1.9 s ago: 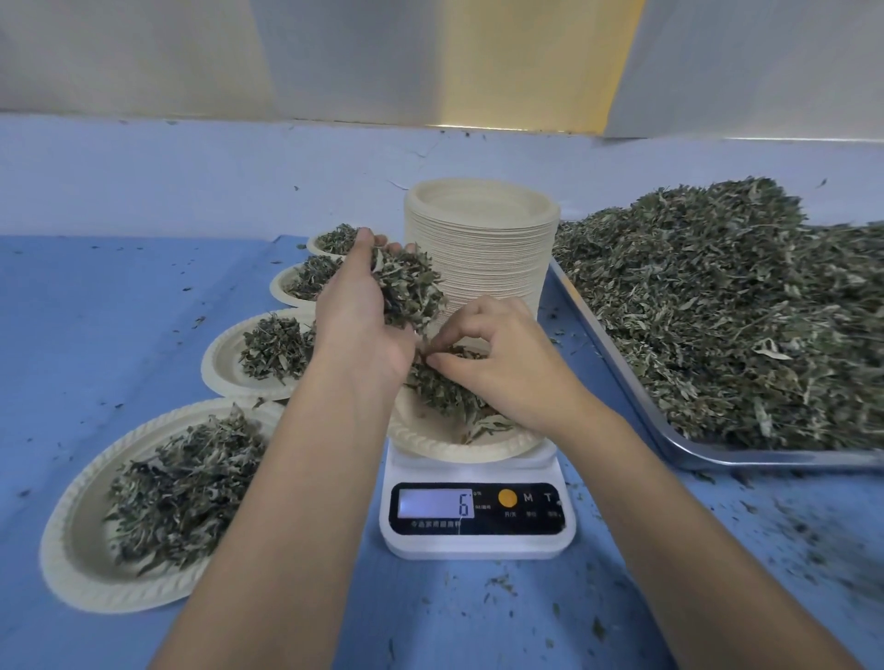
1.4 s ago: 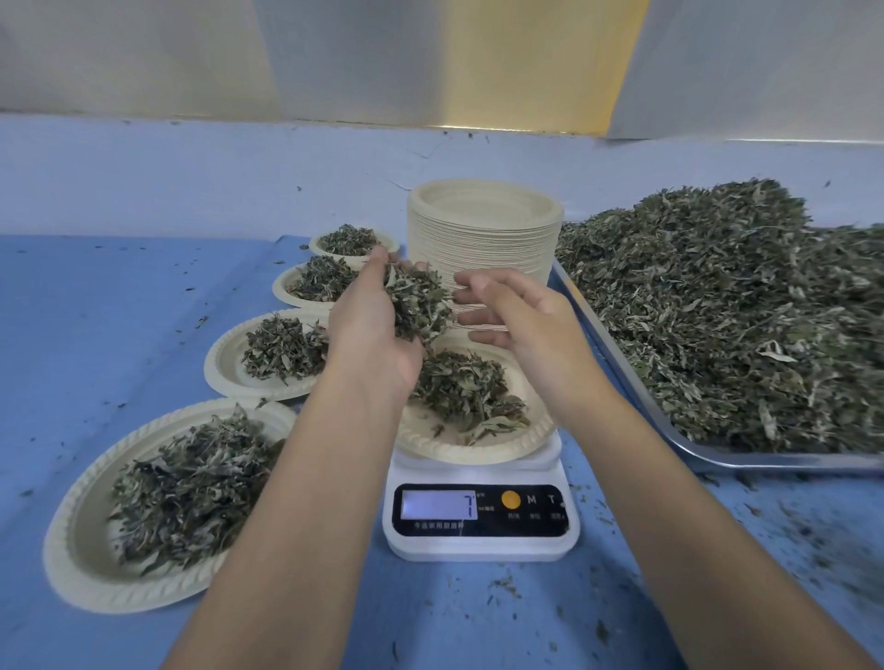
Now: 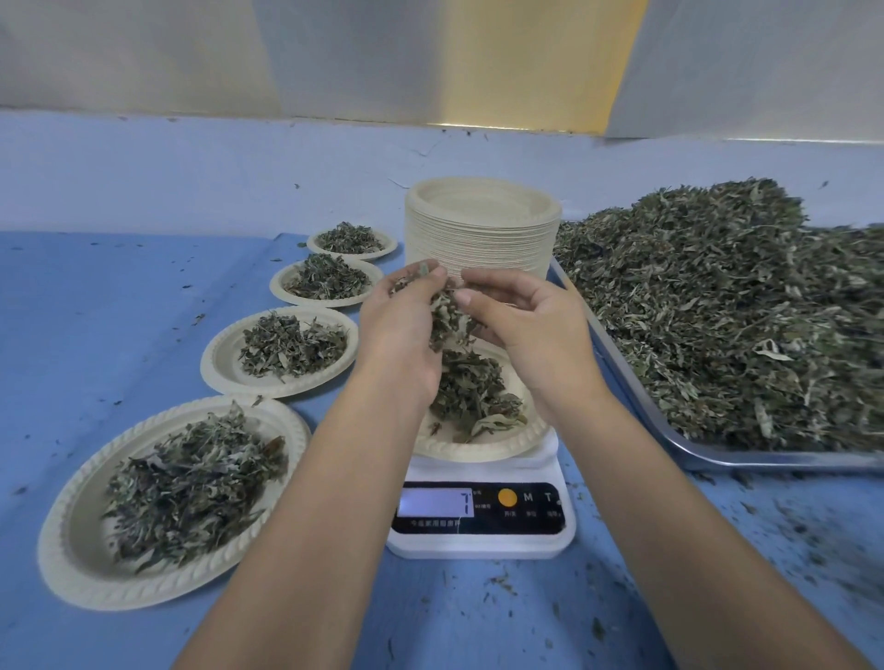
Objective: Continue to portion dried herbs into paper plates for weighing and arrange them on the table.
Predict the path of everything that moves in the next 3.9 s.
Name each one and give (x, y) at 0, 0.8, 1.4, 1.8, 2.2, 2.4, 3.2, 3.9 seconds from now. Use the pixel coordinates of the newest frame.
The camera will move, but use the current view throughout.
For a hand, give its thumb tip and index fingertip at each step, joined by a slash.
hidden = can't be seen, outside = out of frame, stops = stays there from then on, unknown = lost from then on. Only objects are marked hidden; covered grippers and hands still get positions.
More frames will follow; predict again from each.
handful of dried herbs: (442, 309) (410, 300) (620, 293) (687, 333) hidden hidden hidden hidden
left hand: (447, 272)/(439, 260) (411, 267)/(413, 259) (629, 215)/(624, 248) (657, 255)/(676, 291) (649, 254)/(670, 282) (640, 264)/(686, 280) (614, 246)/(631, 227) (386, 288)/(401, 294)
right hand: (454, 294)/(461, 271) (477, 285)/(471, 287) (647, 253)/(604, 250) (731, 298)/(701, 284) (685, 298)/(680, 265) (669, 287)/(660, 257) (635, 299)/(627, 270) (547, 329)/(537, 306)

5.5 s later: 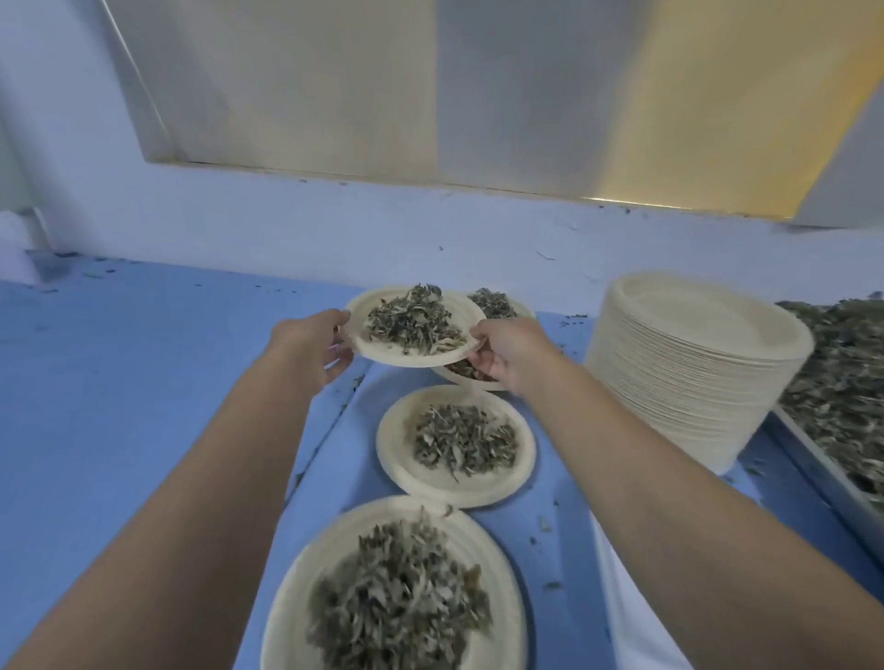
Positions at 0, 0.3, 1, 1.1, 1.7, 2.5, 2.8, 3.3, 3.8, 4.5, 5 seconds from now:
paper plate with dried herbs: (413, 326) (397, 315) (409, 301) stops
paper plate: (707, 316) (707, 316) (707, 316) (707, 316) (707, 316) (707, 316) (700, 292) (687, 313) (728, 530) (730, 579) (782, 607)
left hand: (347, 317)/(346, 325) (359, 327)/(355, 326) (396, 317)/(390, 315) (395, 314)/(391, 312) (474, 283)/(480, 276) (608, 329)/(626, 318) (609, 330)/(629, 320) (607, 349)/(614, 342) (618, 462)/(621, 462) (584, 475)/(574, 504) (784, 443)/(839, 460)
right hand: (470, 338)/(471, 338) (447, 312)/(451, 315) (448, 299)/(450, 301) (452, 304)/(452, 307) (482, 277)/(481, 274) (702, 336)/(700, 354) (732, 334)/(683, 319) (758, 353)/(768, 290) (818, 493)/(808, 469) (780, 495)/(872, 567) outside

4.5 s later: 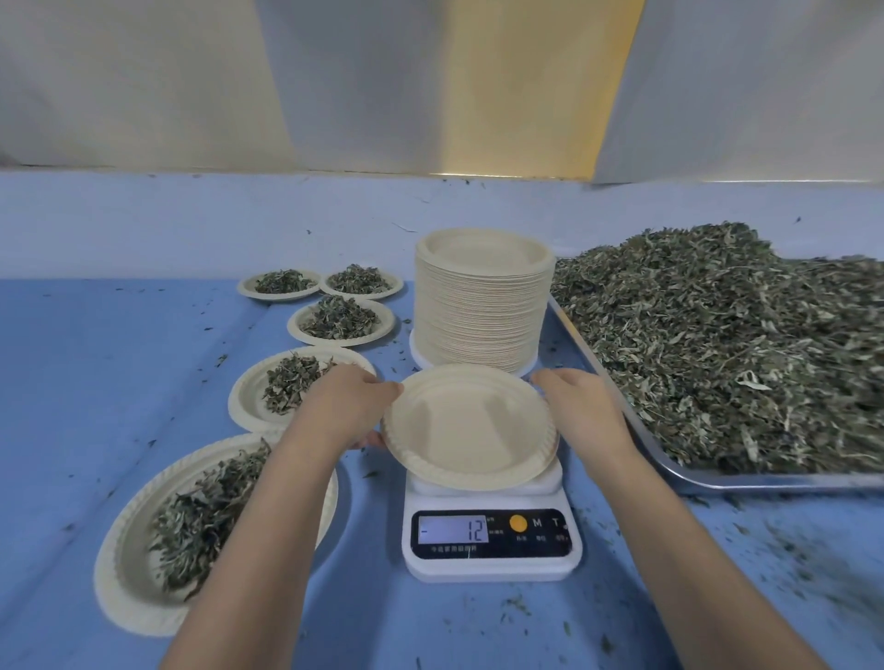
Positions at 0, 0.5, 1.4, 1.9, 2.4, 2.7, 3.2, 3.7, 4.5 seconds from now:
clump of dried herbs: hidden hidden (662, 411) (685, 381) (538, 356) (469, 406) (489, 406) stops
left hand: (392, 386)/(382, 408) (496, 325)/(522, 328) (608, 355)/(634, 360) (575, 346)/(599, 342) (399, 298)/(425, 282) (388, 298)/(414, 281) (401, 298)/(427, 282) (444, 305)/(470, 294) (555, 313)/(585, 306)
right hand: (534, 374)/(569, 403) (636, 353)/(620, 337) (663, 420)/(635, 429) (651, 364)/(656, 337) (503, 355)/(484, 320) (464, 399)/(426, 359) (500, 330)/(489, 337) (497, 339)/(494, 351) (616, 391)/(600, 364)

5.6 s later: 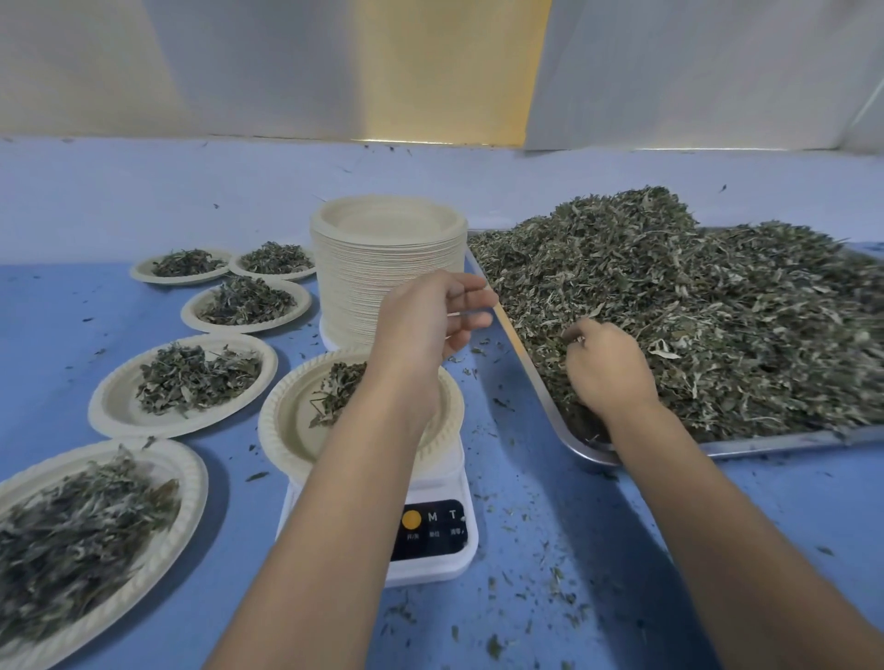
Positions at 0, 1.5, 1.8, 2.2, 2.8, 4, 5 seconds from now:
small bunch of dried herbs: hidden hidden (546, 366) (557, 360) (473, 254) (368, 326) (370, 356)
left hand: (453, 291)/(485, 281) (446, 295)/(477, 288) (455, 303)/(486, 295) (450, 309)/(477, 297) (372, 275)/(394, 272) (282, 279)/(309, 262) (293, 281)/(328, 272)
right hand: (579, 341)/(572, 329) (537, 389)/(512, 349) (562, 374)/(535, 378) (561, 356)/(549, 343) (469, 265)/(464, 230) (346, 283)/(382, 310) (333, 370)/(354, 342)

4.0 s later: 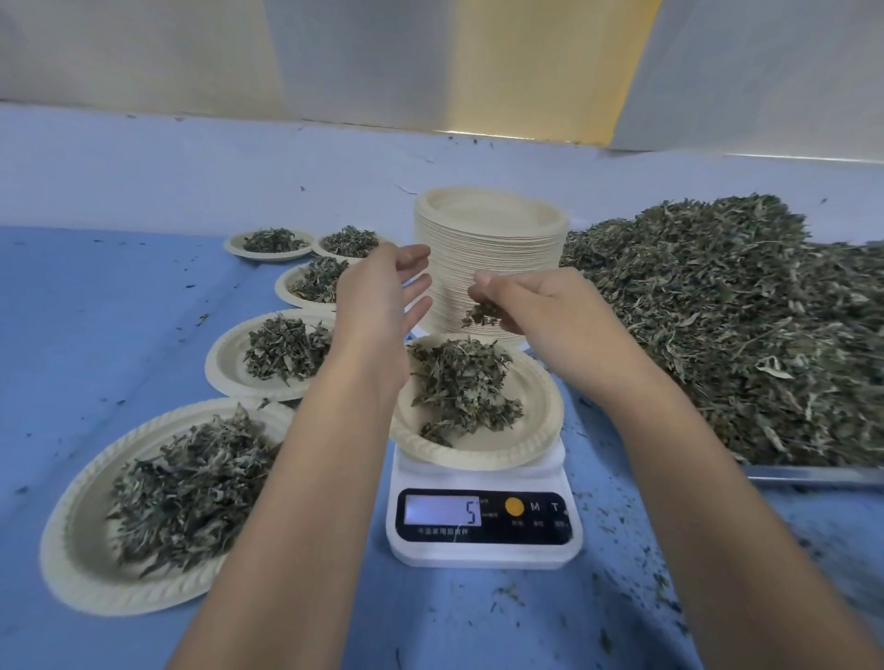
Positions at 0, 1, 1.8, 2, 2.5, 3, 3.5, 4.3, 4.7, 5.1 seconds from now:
small bunch of dried herbs: (482, 314) (480, 343) (490, 298) (492, 302) (486, 303) (468, 292) (476, 296) (676, 327) hidden hidden
left hand: (403, 262)/(431, 247) (412, 264)/(448, 258) (443, 254)/(469, 260) (492, 251)/(505, 269) (467, 274)/(482, 267) (423, 264)/(433, 257) (443, 270)/(455, 262) (665, 326)/(681, 324) (684, 309)/(685, 315) (626, 296)/(650, 278)
right hand: (474, 269)/(491, 299) (448, 353)/(460, 328) (487, 277)/(480, 270) (486, 267)/(475, 256) (478, 276)/(472, 253) (493, 279)/(490, 265) (493, 277)/(488, 267) (682, 316)/(676, 302) (687, 337)/(661, 322) (632, 315)/(609, 297)

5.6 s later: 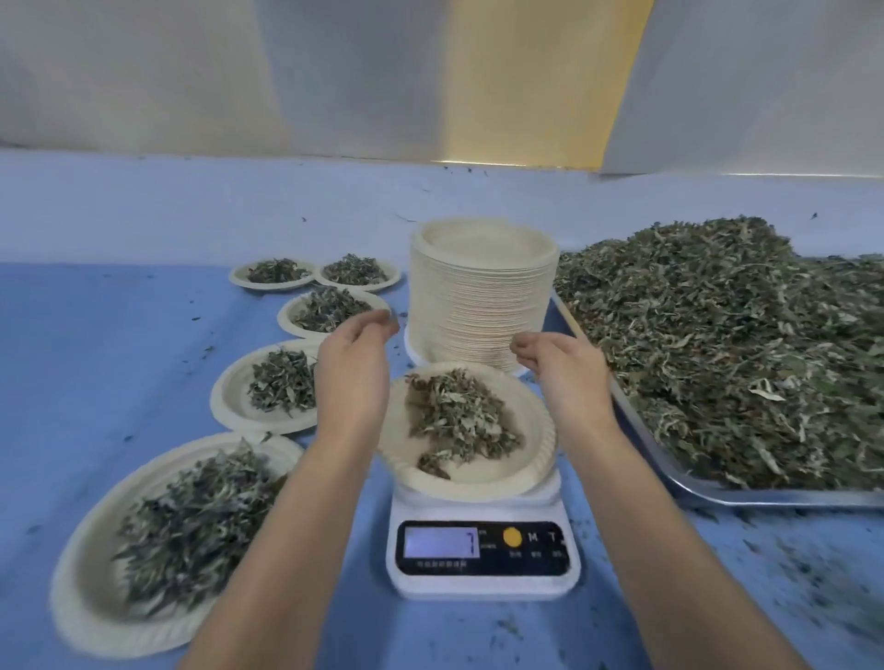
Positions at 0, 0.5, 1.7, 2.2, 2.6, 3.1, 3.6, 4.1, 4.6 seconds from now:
paper plate: (466, 430) (466, 429) (226, 296) (207, 315) (212, 313) (220, 310) stops
paper plate: (485, 244) (485, 244) (485, 244) (485, 244) (485, 244) (485, 244) (485, 244) (483, 238) (479, 214)
clump of dried herbs: (461, 419) (461, 417) (224, 290) (204, 312) (209, 310) (217, 307) stops
left hand: (384, 325)/(396, 302) (388, 368)/(395, 348) (160, 303)/(150, 312) (177, 334)/(171, 342) unknown
right hand: (527, 340)/(512, 333) (525, 360)/(503, 343) (288, 286)/(294, 295) (311, 272)/(297, 275) (306, 274)/(296, 280) (323, 273)/(311, 270) (465, 242)/(458, 240) (466, 253)/(454, 246) (476, 241)/(455, 221)

